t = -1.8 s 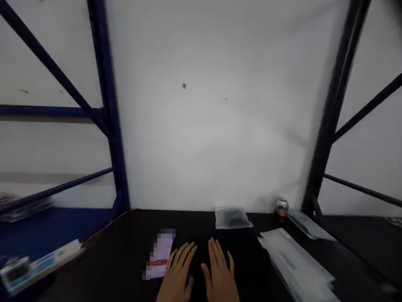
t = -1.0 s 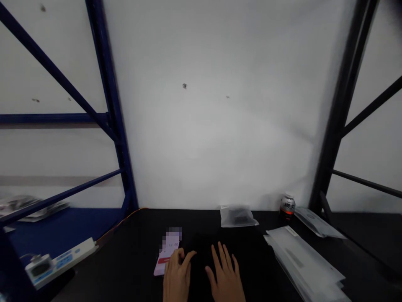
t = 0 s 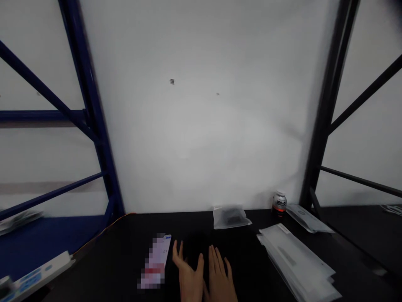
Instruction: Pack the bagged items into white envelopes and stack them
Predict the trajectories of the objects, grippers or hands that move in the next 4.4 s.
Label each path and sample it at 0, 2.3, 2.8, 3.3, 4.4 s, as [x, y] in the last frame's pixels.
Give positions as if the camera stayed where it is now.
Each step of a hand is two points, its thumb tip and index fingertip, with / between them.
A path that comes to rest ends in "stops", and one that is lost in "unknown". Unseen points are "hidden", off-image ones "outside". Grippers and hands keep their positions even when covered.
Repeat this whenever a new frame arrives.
black fabric garment: [207, 256] [232, 259] [226, 251] [238, 255] [238, 255]
frosted white packaging bag: [295, 254] [295, 254] [295, 254] [293, 251] [227, 249]
left hand: [196, 250]/[176, 241] [223, 266]/[221, 244] [210, 253]/[203, 236] [237, 279]/[247, 253] [217, 260]/[227, 251]
right hand: [204, 275]/[205, 251] [232, 279]/[232, 263] [231, 284]/[232, 262] [289, 267]/[286, 257] [242, 265]/[238, 261]

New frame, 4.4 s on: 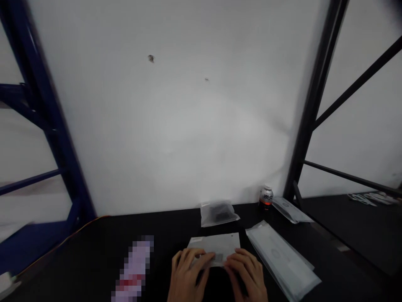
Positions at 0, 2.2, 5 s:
black fabric garment: [217, 280] [226, 259] hidden
frosted white packaging bag: [215, 249] [206, 235] [222, 233]
left hand: [204, 265]/[215, 254] [204, 247]/[208, 236] [210, 254]/[218, 244]
right hand: [231, 269]/[226, 265] [239, 250]/[237, 249] unknown

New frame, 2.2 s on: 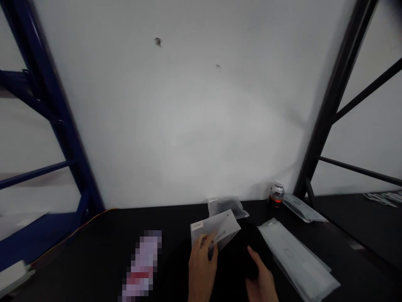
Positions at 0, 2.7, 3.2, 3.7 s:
frosted white packaging bag: [215, 231] [234, 230] [235, 240] [226, 233]
left hand: [214, 243]/[218, 232] [221, 251]/[229, 240] [219, 246]/[220, 232] [221, 247]/[225, 235]

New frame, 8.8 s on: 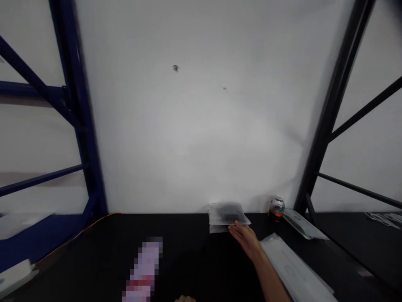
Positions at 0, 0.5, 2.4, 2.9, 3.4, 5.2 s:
black fabric garment: hidden [222, 262] hidden [226, 280] [208, 275] [231, 271]
right hand: [235, 218]/[234, 223] [247, 245]/[243, 235] unknown

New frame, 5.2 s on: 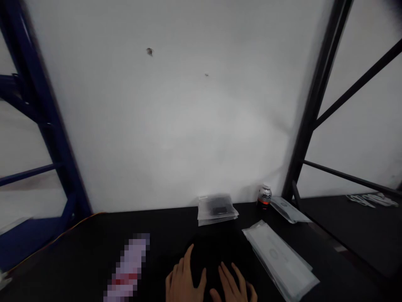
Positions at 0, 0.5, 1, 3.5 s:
black fabric garment: [217, 263] [201, 261] [216, 259] [213, 263]
frosted white packaging bag: [279, 258] [279, 258] [279, 258] [186, 246]
left hand: [199, 266]/[193, 246] [179, 258]/[173, 240] [209, 289]/[227, 263] [194, 255]/[201, 248]

